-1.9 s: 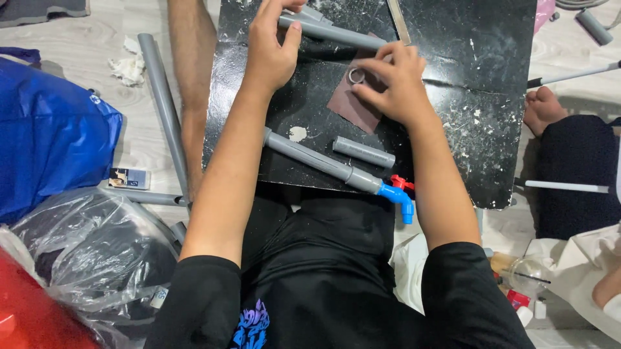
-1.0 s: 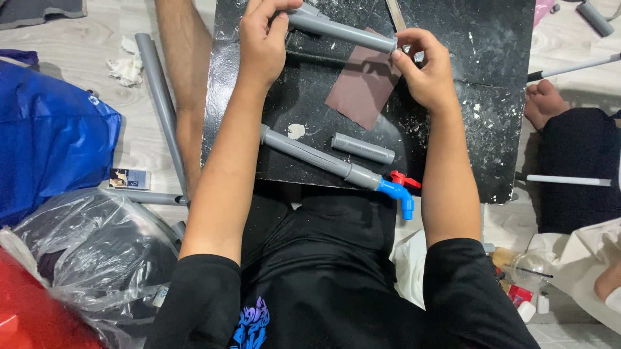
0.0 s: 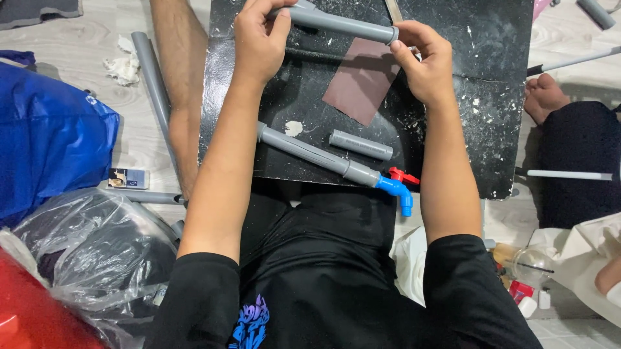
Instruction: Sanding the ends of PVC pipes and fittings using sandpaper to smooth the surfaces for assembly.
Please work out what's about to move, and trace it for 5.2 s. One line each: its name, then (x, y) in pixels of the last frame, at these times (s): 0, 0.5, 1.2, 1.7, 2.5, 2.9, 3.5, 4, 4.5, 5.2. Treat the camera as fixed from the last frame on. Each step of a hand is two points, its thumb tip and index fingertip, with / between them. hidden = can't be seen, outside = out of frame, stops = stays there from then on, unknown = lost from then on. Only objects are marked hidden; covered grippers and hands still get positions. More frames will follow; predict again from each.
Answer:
straight grey PVC pipe: (336, 23) (338, 35) (340, 38) (339, 39) (323, 18) (323, 21) (330, 22) (330, 24) (330, 25) (326, 28)
small grey PVC ring: (394, 36) (373, 47) (369, 47) (365, 48) (393, 33) (396, 37) (391, 35) (381, 39) (378, 40) (383, 43)
left hand: (286, 14)/(294, 2) (296, 24)/(302, 9) (296, 25)/(303, 16) (299, 29)/(309, 22) (277, 3)/(278, 3) (275, 2)/(277, 4) (274, 4)/(278, 2) (285, 5)/(286, 2) stops
right hand: (391, 47)/(394, 27) (374, 60)/(379, 39) (366, 63)/(375, 44) (360, 63)/(369, 38) (386, 48)/(394, 28) (391, 49)/(397, 25) (384, 50)/(392, 26) (373, 57)/(383, 28) (378, 57)/(387, 30) (378, 56)/(380, 33)

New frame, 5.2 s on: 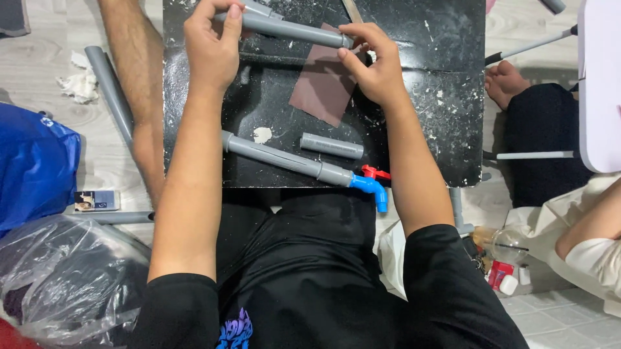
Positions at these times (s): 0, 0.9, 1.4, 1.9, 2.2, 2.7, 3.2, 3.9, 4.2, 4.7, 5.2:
straight grey PVC pipe: (285, 30) (283, 24) (286, 22) (288, 28) (288, 32) (286, 27) (288, 25) (283, 25) (288, 30) (283, 31) (298, 37)
small grey PVC ring: (344, 41) (355, 32) (355, 33) (352, 38) (341, 44) (337, 37) (357, 41) (360, 34) (349, 45) (344, 46) (338, 48)
left hand: (239, 11)/(240, 9) (230, 7)/(234, 2) (234, 10)/(236, 9) (239, 12)/(241, 5) (243, 14)/(245, 5) (238, 11)/(238, 6) (237, 9)/(238, 7) (233, 8)/(235, 8) (238, 12)/(241, 5) (244, 14)/(237, 5) (266, 24)/(258, 15)
right hand: (341, 54)/(341, 31) (347, 45)/(364, 36) (344, 49)/(353, 21) (341, 56)/(354, 30) (333, 62)/(343, 34) (337, 59)/(342, 24) (351, 52)/(357, 28) (359, 46)/(363, 25) (345, 60)/(355, 20) (344, 61)/(345, 35) (336, 61)/(340, 26)

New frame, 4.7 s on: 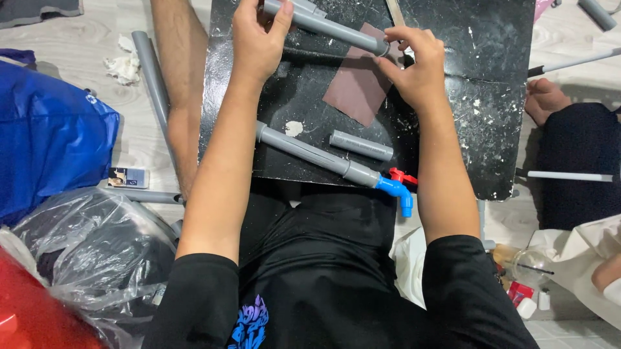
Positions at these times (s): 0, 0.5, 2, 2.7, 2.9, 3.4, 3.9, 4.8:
straight grey PVC pipe: (325, 27) (338, 34) (389, 54) (358, 52) (355, 62) (375, 45) (409, 34) (380, 35)
small grey PVC ring: (382, 47) (376, 48) (396, 53) (335, 48) (330, 61) (320, 46) (317, 42) (310, 33)
left hand: (290, 7)/outside (310, 19)/(303, 10) (328, 59)/(318, 19) (334, 79)/(337, 29) (338, 79)/(342, 40) (327, 60)/(327, 32) (324, 53)/(321, 27) (324, 52)/(313, 25)
right hand: (379, 62)/(385, 36) (372, 61)/(381, 26) (432, 25)/(444, 18) (380, 49)/(389, 43) (371, 60)/(382, 47) (415, 32)/(420, 26) (458, 16)/(458, 15) (403, 39)/(431, 13)

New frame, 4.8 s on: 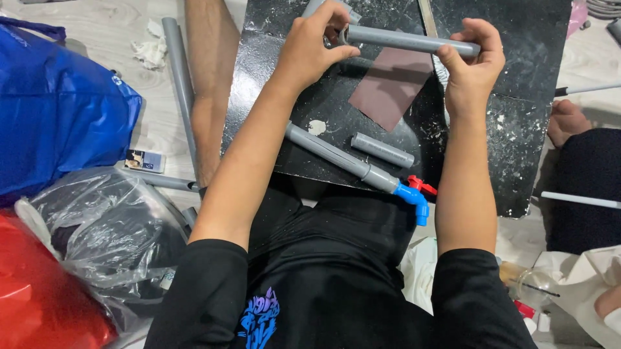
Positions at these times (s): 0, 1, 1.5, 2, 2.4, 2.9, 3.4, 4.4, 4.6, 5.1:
straight grey PVC pipe: (411, 42) (402, 49) (401, 46) (404, 47) (404, 45) (406, 45) (398, 39) (391, 39) (397, 38) (396, 37)
small grey PVC ring: (343, 35) (354, 43) (359, 39) (361, 38) (361, 37) (362, 37) (358, 33) (412, 42) (428, 42) (427, 43)
left hand: (354, 55)/(348, 27) (360, 61)/(357, 32) (360, 60)/(362, 22) (360, 39)/(359, 16) (359, 36)/(358, 24) (357, 34)/(350, 35) (345, 42)/(346, 27) (347, 48)/(349, 34) (345, 44)/(350, 29) (347, 36)/(350, 18)
right hand: (435, 48)/(467, 24) (431, 47)/(438, 31) (449, 41)/(441, 31) (450, 43)/(442, 31) (450, 42)/(443, 31) (452, 40)/(445, 29) (436, 50)/(445, 28) (406, 54)/(415, 38) (423, 53)/(432, 35) (418, 55)/(432, 33)

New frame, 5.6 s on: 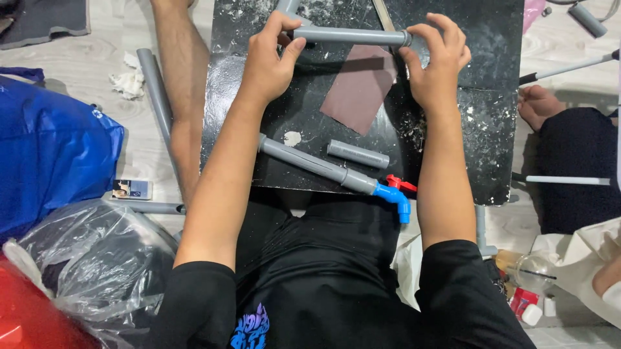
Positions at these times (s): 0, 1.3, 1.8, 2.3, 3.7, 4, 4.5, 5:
straight grey PVC pipe: (351, 36) (342, 37) (343, 37) (343, 39) (344, 41) (336, 35) stops
small grey PVC ring: (407, 39) (397, 47) (384, 45) (385, 47) (384, 50) (392, 47) (397, 50) (396, 53)
left hand: (302, 42)/(298, 27) (294, 34)/(292, 17) (294, 33)/(292, 18) (294, 33)/(290, 20) (294, 32)/(290, 32) (283, 26)/(282, 15) (279, 23)/(277, 4) (279, 26)/(281, 11)
right hand: (402, 51)/(408, 33) (394, 58)/(398, 39) (374, 67)/(394, 31) (381, 63)/(388, 41) (378, 64)/(387, 44) (385, 61)/(393, 41) (394, 63)/(400, 45) (391, 64)/(396, 45)

